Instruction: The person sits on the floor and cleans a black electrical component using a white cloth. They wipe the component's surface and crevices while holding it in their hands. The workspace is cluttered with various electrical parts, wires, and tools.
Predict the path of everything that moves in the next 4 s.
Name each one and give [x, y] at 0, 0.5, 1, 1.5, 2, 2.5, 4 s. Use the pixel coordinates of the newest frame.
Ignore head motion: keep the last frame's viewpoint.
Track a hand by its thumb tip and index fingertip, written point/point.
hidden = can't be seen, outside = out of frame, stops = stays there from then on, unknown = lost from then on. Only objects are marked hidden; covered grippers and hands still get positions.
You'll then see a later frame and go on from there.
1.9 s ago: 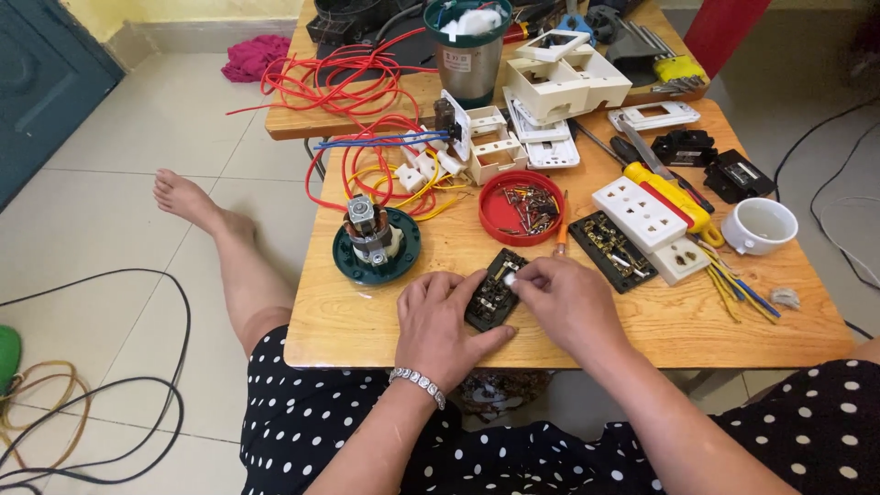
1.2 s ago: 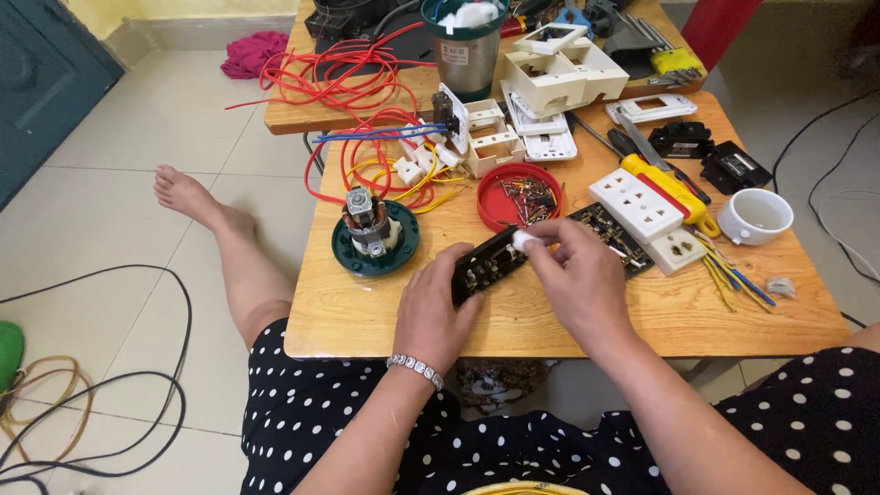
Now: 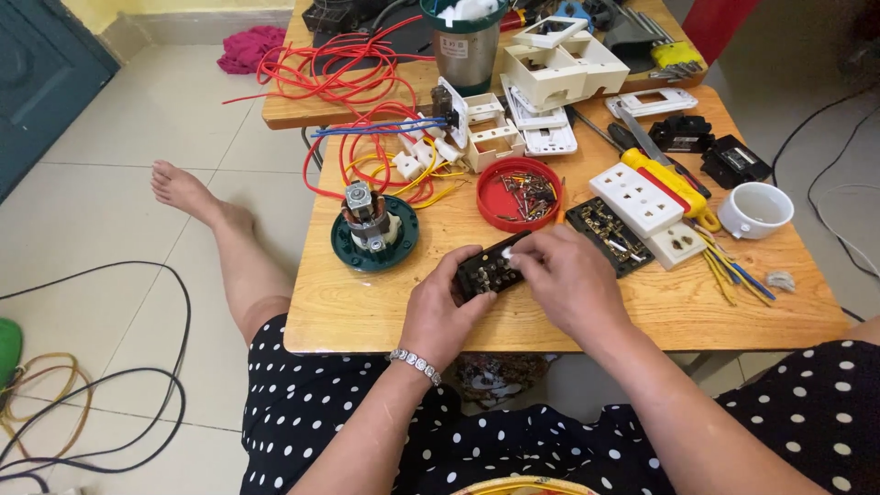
black socket component with brass contacts: [492, 268] [485, 279] [500, 272] [510, 270] [508, 271] [510, 271] [489, 272]
small white cloth wad: [509, 254] [485, 257] [508, 253] [518, 250] [515, 249] [522, 246] [498, 256]
left hand: [493, 300]/[478, 245] [498, 303]/[486, 248] [500, 302]/[495, 242] [504, 300]/[504, 241] [504, 299]/[508, 240] [506, 302]/[508, 240] [501, 291]/[498, 266]
right hand: [516, 265]/[516, 260] [492, 269]/[493, 261] [521, 258]/[511, 253] [534, 256]/[523, 252] [523, 256]/[524, 250] [531, 256]/[528, 247] [502, 269]/[498, 257]

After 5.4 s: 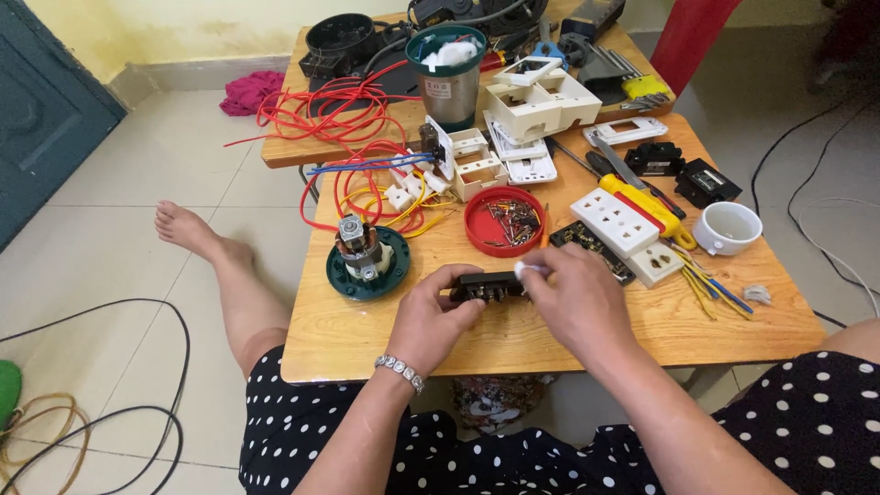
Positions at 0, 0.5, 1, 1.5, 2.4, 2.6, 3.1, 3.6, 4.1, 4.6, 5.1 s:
black socket component with brass contacts: [488, 286] [491, 284] [492, 286] [495, 292] [505, 276] [506, 271] [503, 287] [486, 287] [497, 291] [506, 297] [497, 301]
small white cloth wad: [523, 269] [542, 268] [533, 270] [513, 282] [519, 258] [527, 257] [539, 252] [500, 271] [513, 265] [530, 249] [522, 259]
left hand: [483, 308]/[481, 275] [461, 282]/[462, 282] [462, 284]/[467, 284] [502, 304]/[502, 286] [512, 284]/[513, 270] [512, 281]/[513, 263] [477, 261]/[478, 233] [454, 259]/[454, 241] [478, 255]/[472, 236] [485, 261]/[486, 244] [483, 265]/[484, 248]
right hand: [531, 276]/[527, 268] [550, 274]/[548, 269] [538, 273]/[535, 268] [520, 285]/[517, 281] [529, 263]/[522, 255] [537, 259]/[529, 253] [547, 250]/[541, 248] [506, 275]/[502, 263] [517, 269]/[514, 255] [533, 249]/[533, 245] [525, 255]/[525, 255]

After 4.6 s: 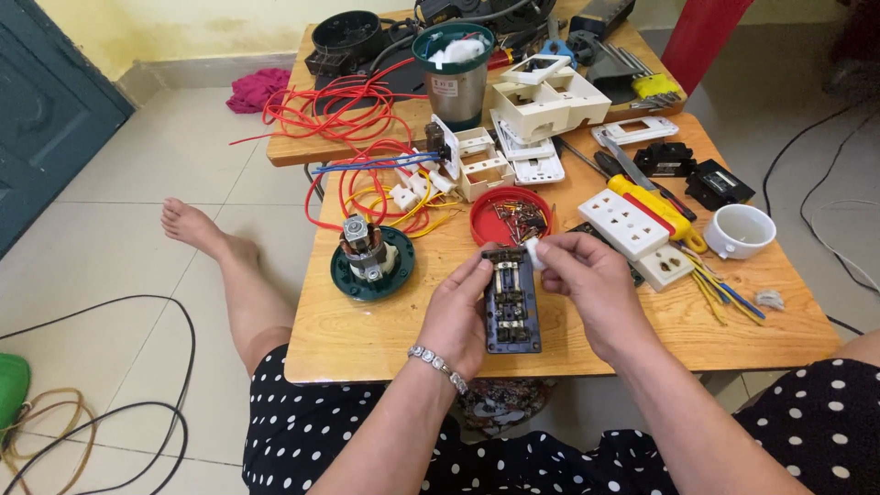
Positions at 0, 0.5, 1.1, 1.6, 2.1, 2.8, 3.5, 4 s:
black socket component with brass contacts: [510, 300] [501, 304] [460, 255] [482, 262] [477, 257] [475, 256] [477, 255] [468, 248]
small white cloth wad: [535, 252] [527, 262] [506, 280] [533, 269] [527, 256] [521, 264] [522, 265] [503, 273]
left hand: [489, 263]/[490, 246] [487, 267]/[488, 249] [441, 228]/[427, 220] [489, 244]/[470, 246] [493, 253]/[464, 247] [486, 253]/[456, 245] [489, 250]/[459, 243] [479, 243]/[451, 240]
right hand: [538, 251]/[538, 247] [530, 257]/[530, 257] [503, 275]/[502, 272] [530, 266]/[534, 260] [531, 272]/[532, 252] [523, 277]/[525, 264] [527, 273]/[525, 260] [508, 285]/[508, 274]

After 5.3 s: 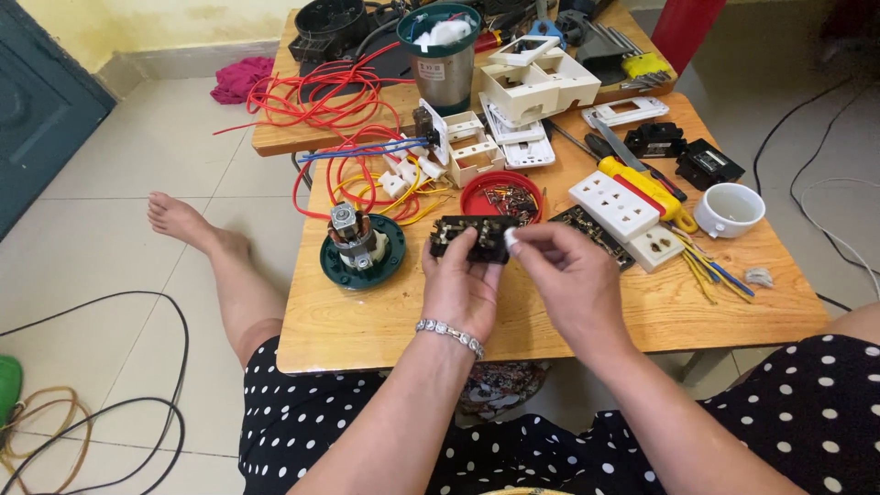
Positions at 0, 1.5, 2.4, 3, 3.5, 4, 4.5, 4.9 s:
black socket component with brass contacts: [474, 239] [503, 220] [519, 204] [512, 212] [519, 219] [518, 224] [512, 223] [508, 223]
small white cloth wad: [510, 239] [528, 234] [535, 224] [539, 219] [524, 230] [519, 240] [509, 245] [507, 245]
left hand: [471, 228]/[428, 240] [507, 239]/[483, 200] [471, 202]/[479, 195] [464, 209]/[478, 204] [478, 215]/[486, 207] [492, 218]/[485, 204] stops
right hand: [520, 249]/[511, 237] [538, 244]/[536, 232] [542, 238]/[541, 229] [546, 231]/[544, 220] [530, 242]/[532, 230] [526, 253]/[524, 243] [519, 255]/[517, 244] [518, 255]/[513, 247]

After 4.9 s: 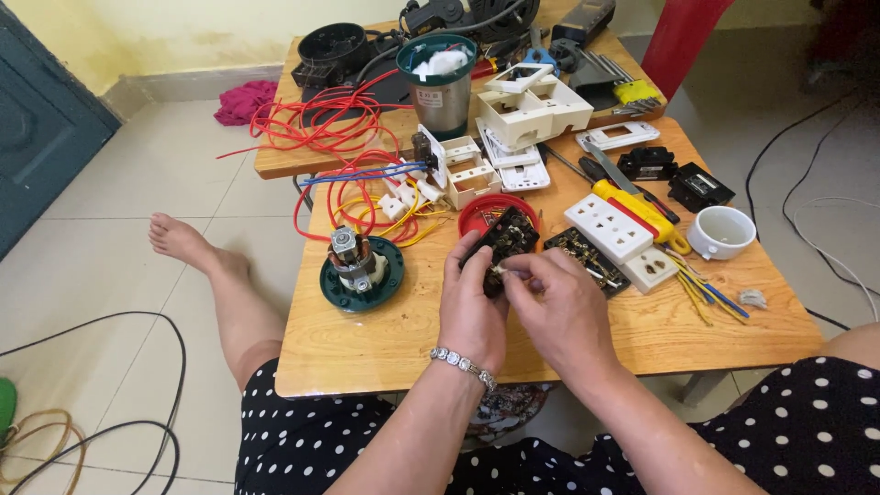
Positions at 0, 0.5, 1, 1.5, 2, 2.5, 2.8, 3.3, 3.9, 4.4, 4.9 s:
black socket component with brass contacts: [500, 247] [503, 250] [505, 268] [483, 281] [470, 284] [454, 277] [469, 270] [466, 270] [459, 265] [458, 267] [470, 273]
small white cloth wad: [499, 269] [518, 260] [535, 249] [504, 270] [490, 279] [489, 282] [512, 264] [507, 269] [490, 277] [485, 283] [513, 260]
left hand: [489, 243]/[476, 229] [475, 243]/[467, 231] [490, 269]/[481, 246] [460, 263]/[461, 250] [464, 253]/[439, 253] [444, 251]/[441, 261] [475, 259]/[465, 267] [479, 263]/[465, 274] [469, 259]/[454, 271] [468, 259]/[454, 275] [484, 263]/[466, 270]
right hand: [511, 279]/[506, 271] [524, 273]/[522, 264] [543, 263]/[537, 251] [511, 281]/[505, 269] [501, 292]/[493, 280] [491, 296]/[489, 278] [515, 279]/[516, 266] [508, 284]/[508, 271] [494, 292]/[492, 278] [490, 296]/[486, 284] [524, 274]/[519, 265]

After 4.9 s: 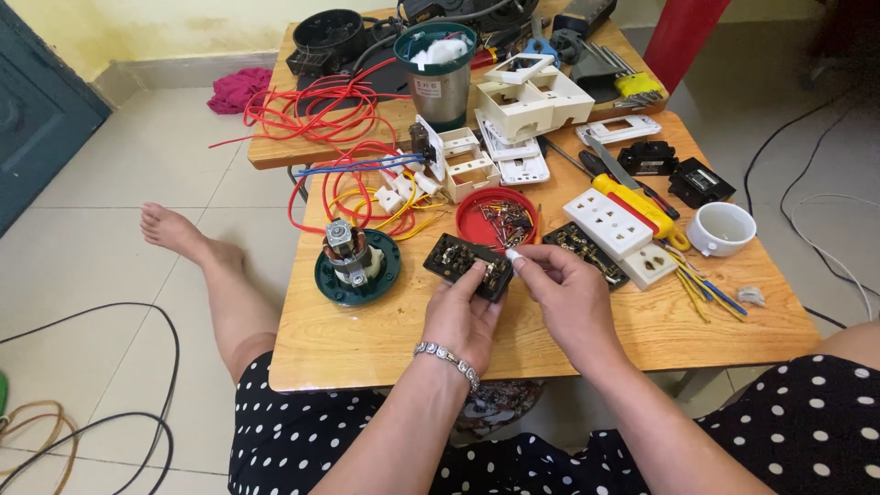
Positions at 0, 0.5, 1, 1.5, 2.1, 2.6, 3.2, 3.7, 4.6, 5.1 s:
black socket component with brass contacts: [467, 267] [467, 267] [464, 266] [500, 278] [514, 294] [517, 289] [512, 282] [498, 274] [501, 279] [504, 282]
small white cloth wad: [512, 254] [510, 258] [496, 273] [518, 259] [546, 250] [548, 250] [550, 246] [538, 246] [528, 258] [532, 258]
left hand: [482, 257]/[464, 264] [482, 260]/[462, 267] [469, 258]/[437, 254] [510, 279]/[485, 254] [523, 304]/[507, 265] [480, 262]/[500, 274] [482, 265]/[522, 288] [467, 259]/[505, 278] [477, 259]/[500, 280] [482, 260]/[504, 282]
right hand: [522, 269]/[517, 259] [518, 271]/[515, 261] [500, 281]/[499, 273] [522, 269]/[523, 261] [550, 255]/[546, 250] [551, 252]/[550, 249] [551, 252]/[550, 248] [544, 250]/[547, 237] [533, 266]/[532, 254] [535, 268]/[537, 260]

